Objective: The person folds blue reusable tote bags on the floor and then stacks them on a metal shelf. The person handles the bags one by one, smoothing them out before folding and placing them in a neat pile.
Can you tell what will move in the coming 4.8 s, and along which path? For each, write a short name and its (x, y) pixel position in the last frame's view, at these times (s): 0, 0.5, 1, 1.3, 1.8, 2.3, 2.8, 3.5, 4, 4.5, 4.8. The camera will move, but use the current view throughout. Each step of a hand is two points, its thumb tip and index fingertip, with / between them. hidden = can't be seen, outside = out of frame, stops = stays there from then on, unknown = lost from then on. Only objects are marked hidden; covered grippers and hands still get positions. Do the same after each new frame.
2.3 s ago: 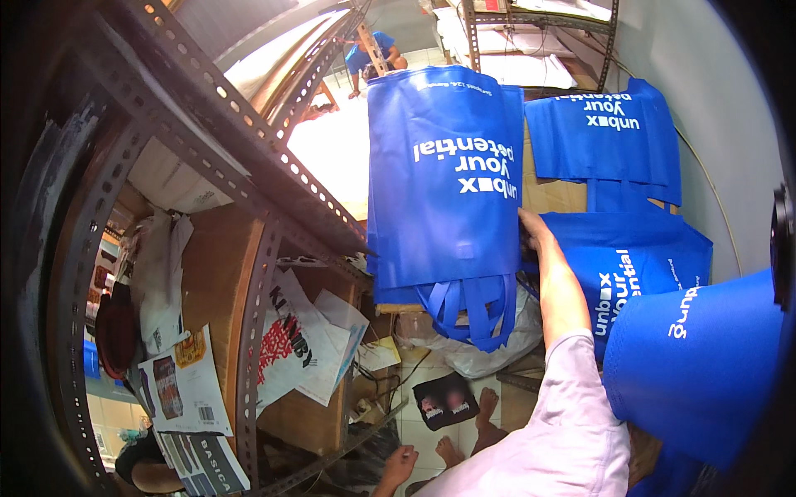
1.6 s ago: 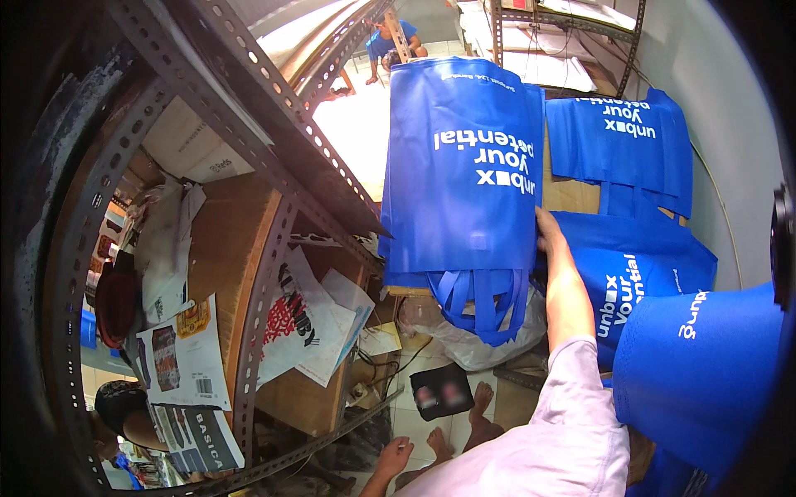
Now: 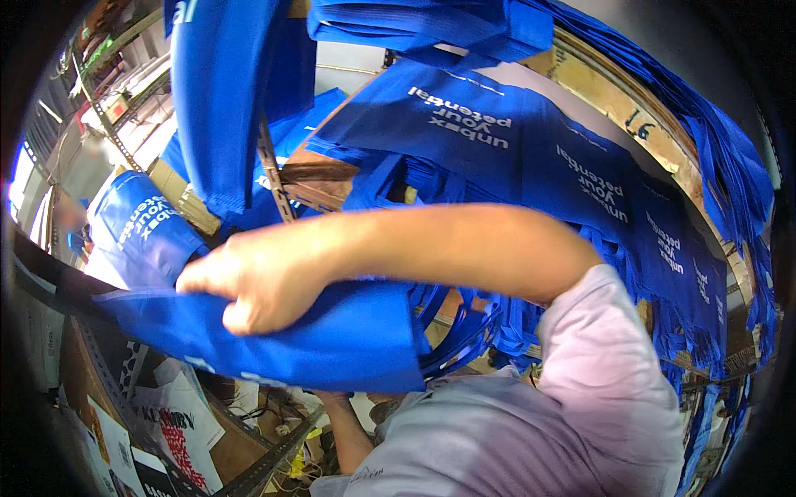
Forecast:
stack of blue printed tote bags: (298, 338) (437, 264) (501, 241) (524, 216) (471, 174) (440, 177) (445, 172) (428, 167) (423, 154) (418, 120) (404, 116)
left hand: (297, 372)/(307, 351) (338, 373)/(323, 352) (422, 347)/(402, 317) (433, 205)/(419, 181) (381, 81)/(372, 70) (367, 118)/(362, 89) (352, 160)/(373, 112) (359, 166)/(380, 110) (364, 158)/(380, 98) (356, 156)/(354, 102) (347, 163)/(327, 117)
right hand: (237, 321)/(195, 298) (525, 216)/(491, 175) (614, 211)/(596, 182) (623, 194)/(610, 173) (568, 157)/(571, 141) (544, 164)/(550, 149) (538, 170)/(545, 153) (474, 201)/(465, 146) (461, 199)/(455, 145) (469, 192)/(454, 135) (466, 195)/(450, 144)

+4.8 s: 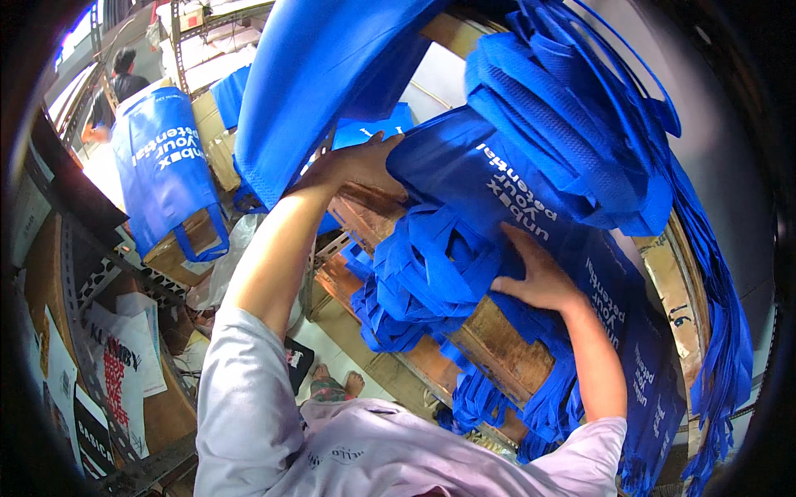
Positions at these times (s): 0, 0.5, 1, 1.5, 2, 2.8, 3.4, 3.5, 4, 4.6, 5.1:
stack of blue printed tote bags: (479, 180) (445, 178) stops
bunch of blue printed tote bags: hidden (285, 77) (285, 77) (285, 77) (285, 77) (276, 66) (274, 71) (272, 71) (275, 60) (282, 71) (281, 69)
left hand: (401, 196)/(400, 138) (341, 275)/(338, 251) (202, 320)/(202, 316) (226, 366)/(223, 365) (271, 385)/(272, 385) (263, 382)/(266, 384) (261, 386)/(265, 388) (260, 385)/(264, 387) (263, 388)/(266, 390) (258, 380)/(261, 380) (261, 380)/(264, 381)
right hand: (500, 283)/(508, 227) (506, 331)/(511, 283) (206, 207)/(205, 204) (257, 104)/(271, 100) (285, 119)/(280, 89) (294, 56)/(292, 50) (272, 96)/(268, 88) (271, 97)/(264, 85) (271, 70)/(271, 69) (288, 110)/(292, 99) (289, 90)/(291, 88)

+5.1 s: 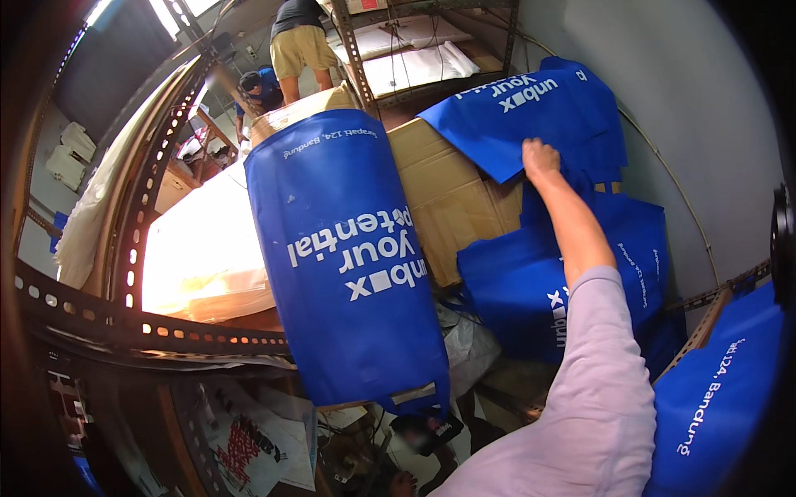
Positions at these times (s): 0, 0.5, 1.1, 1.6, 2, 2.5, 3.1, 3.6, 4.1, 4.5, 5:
bunch of blue printed tote bags: (529, 118) (478, 18) (379, 392) (396, 364) (386, 336) (383, 334) (410, 333) (415, 348) (424, 450) outside outside
single blue printed tote bag: hidden hidden hidden hidden hidden hidden hidden hidden hidden (460, 478) (401, 455)
left hand: (408, 468)/(410, 468) (407, 454)/(408, 444) (272, 431)/(286, 387) (336, 415)/(333, 394) (311, 412)/(302, 386) (309, 411)/(301, 390) (334, 413)/(329, 397) (338, 422)/(331, 402) (380, 431)/(382, 416) (424, 453)/(424, 442) (408, 489)/(397, 478)
right hand: (530, 146)/(531, 142) outside (400, 469)/(378, 461) (411, 473)/(391, 456) (460, 345)/(473, 334) (463, 346)/(470, 354) (492, 336)/(498, 332) (495, 363)/(503, 356) outside outside outside

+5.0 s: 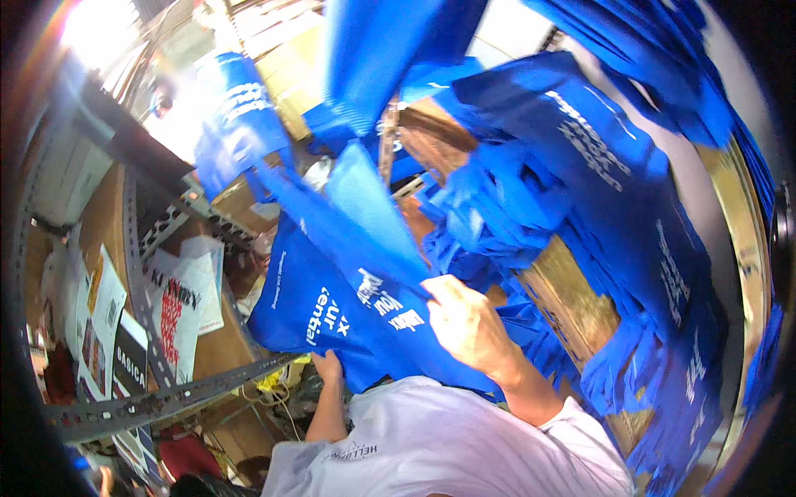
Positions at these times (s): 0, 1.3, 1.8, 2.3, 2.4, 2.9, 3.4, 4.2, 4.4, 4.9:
bunch of blue printed tote bags: (379, 280) (584, 304) (549, 263) (563, 276) (555, 278) (568, 267) (561, 263) (564, 265) (587, 252) (571, 188)
single blue printed tote bag: (311, 311) (366, 319) (421, 379) (400, 405) (391, 404) (389, 367) (370, 353) (353, 392) (380, 416) (421, 324)
left hand: (329, 350)/(318, 344) (372, 314)/(380, 295) (417, 306)/(450, 307) (410, 322)/(412, 300) (395, 305)/(396, 284) (393, 212)/(398, 199) (426, 277)/(422, 274) (421, 280)/(411, 281) (436, 230)/(432, 231) (426, 138)/(415, 136)
right hand: (434, 305)/(429, 284) (657, 338)/(660, 265) (668, 287)/(668, 269) (691, 274)/(685, 246) (673, 297)/(669, 272) (679, 299)/(682, 272) (662, 303)/(662, 280) (638, 332)/(641, 310) (662, 311)/(669, 285) (650, 249)/(652, 237)

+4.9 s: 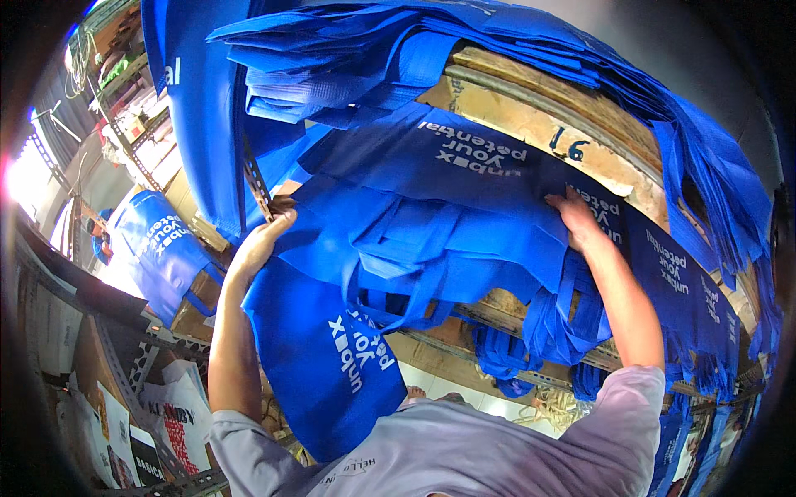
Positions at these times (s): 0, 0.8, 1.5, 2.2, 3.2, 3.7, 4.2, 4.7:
bunch of blue printed tote bags: (429, 193) (420, 191) (401, 193) (411, 199) (397, 190) (404, 206) (412, 196) (420, 190)
single blue printed tote bag: (326, 360) (298, 297) (284, 274) (294, 281) (301, 256) stops
left hand: (289, 217)/(290, 216) (296, 190)/(298, 195) (285, 200)/(292, 197) (277, 187)/(286, 193) (276, 199)/(280, 193) (281, 206)/(277, 196) (294, 207)/(293, 190) (298, 185)/(295, 161)
right hand: (544, 199)/(545, 187) (548, 169)/(559, 145) (531, 174)/(545, 167) (524, 193)/(529, 178) (442, 244)/(428, 220) (456, 318)/(438, 256) (491, 292)/(495, 236) (525, 212)/(549, 202)

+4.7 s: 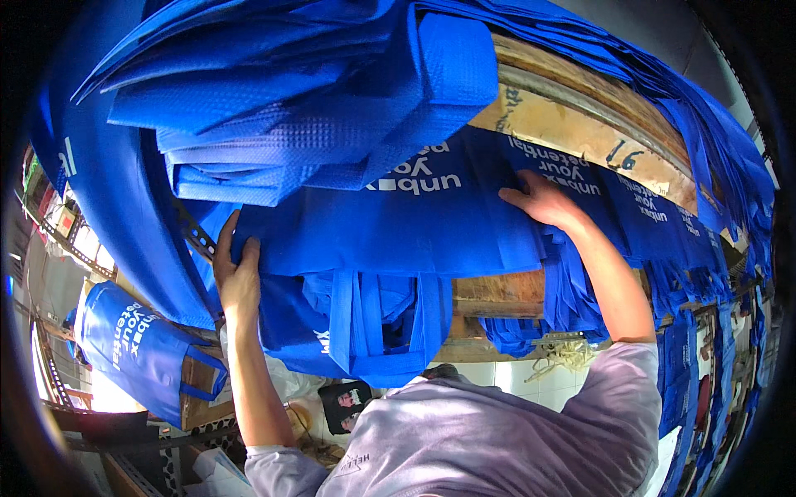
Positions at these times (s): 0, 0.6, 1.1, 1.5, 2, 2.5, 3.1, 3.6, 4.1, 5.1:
bunch of blue printed tote bags: (392, 205) (380, 203) (384, 203) (390, 192) (374, 203) (384, 215) (392, 212) (388, 207) (391, 207) (394, 214)
left hand: (253, 242)/(239, 215) (249, 222)/(234, 207) (258, 221)/(252, 196) (264, 193)/(257, 182) (294, 245)/(259, 206) (287, 229)/(262, 193) (281, 227)/(245, 198) (277, 216)/(244, 200) stops
right hand: (504, 193)/(520, 175) (491, 154)/(497, 133) (526, 169)/(530, 148) (500, 160)/(504, 145) (493, 254)/(481, 179) (458, 253)/(445, 191) (475, 144)/(482, 127) (478, 151)/(481, 140) (483, 151)/(488, 133) (462, 122)/(469, 111)

